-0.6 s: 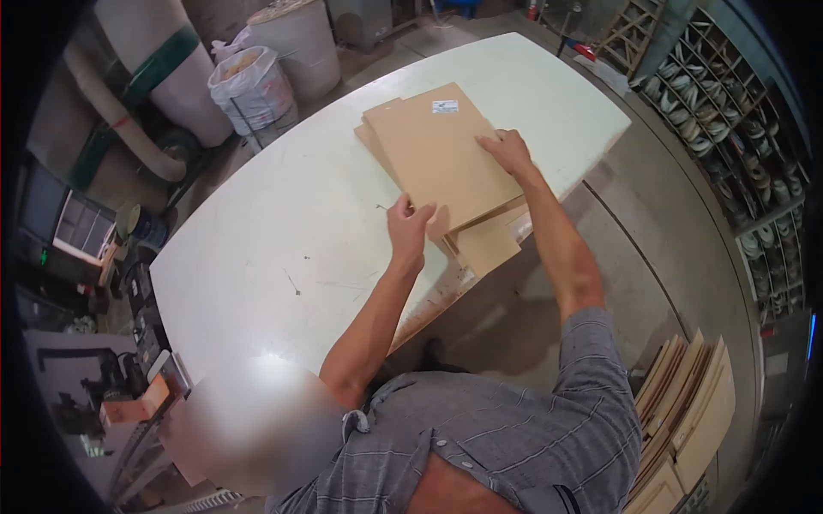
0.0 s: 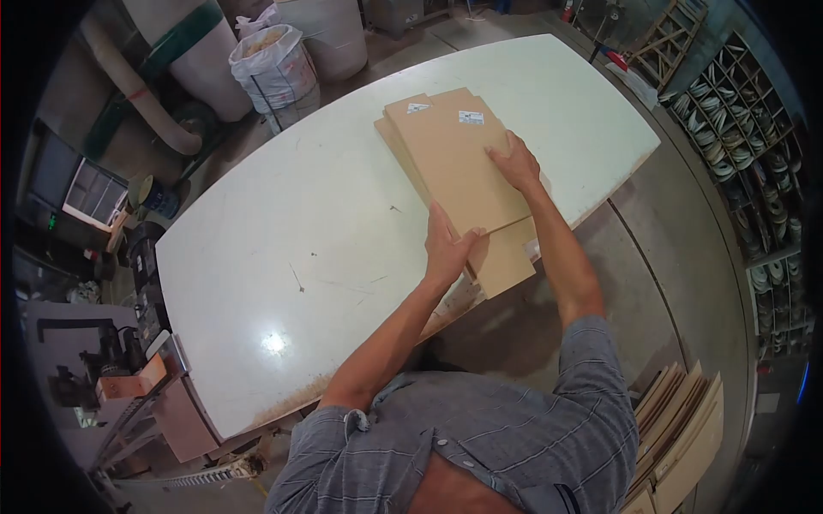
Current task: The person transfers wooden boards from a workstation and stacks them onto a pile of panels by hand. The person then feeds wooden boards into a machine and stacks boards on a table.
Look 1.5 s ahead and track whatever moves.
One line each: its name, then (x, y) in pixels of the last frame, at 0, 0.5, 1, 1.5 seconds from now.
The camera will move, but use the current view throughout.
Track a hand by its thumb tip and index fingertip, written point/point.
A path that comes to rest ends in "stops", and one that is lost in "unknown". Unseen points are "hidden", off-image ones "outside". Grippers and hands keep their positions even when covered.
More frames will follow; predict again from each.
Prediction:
tan wooden board with white label: (473, 163) (460, 174) (386, 243) (386, 243)
left hand: (476, 228)/(452, 202) (364, 297)/(342, 272) (225, 423)/(216, 424) (218, 451)/(212, 451)
right hand: (491, 149)/(511, 132) (482, 146)/(504, 124) (237, 311)/(230, 294) (207, 393)/(204, 385)

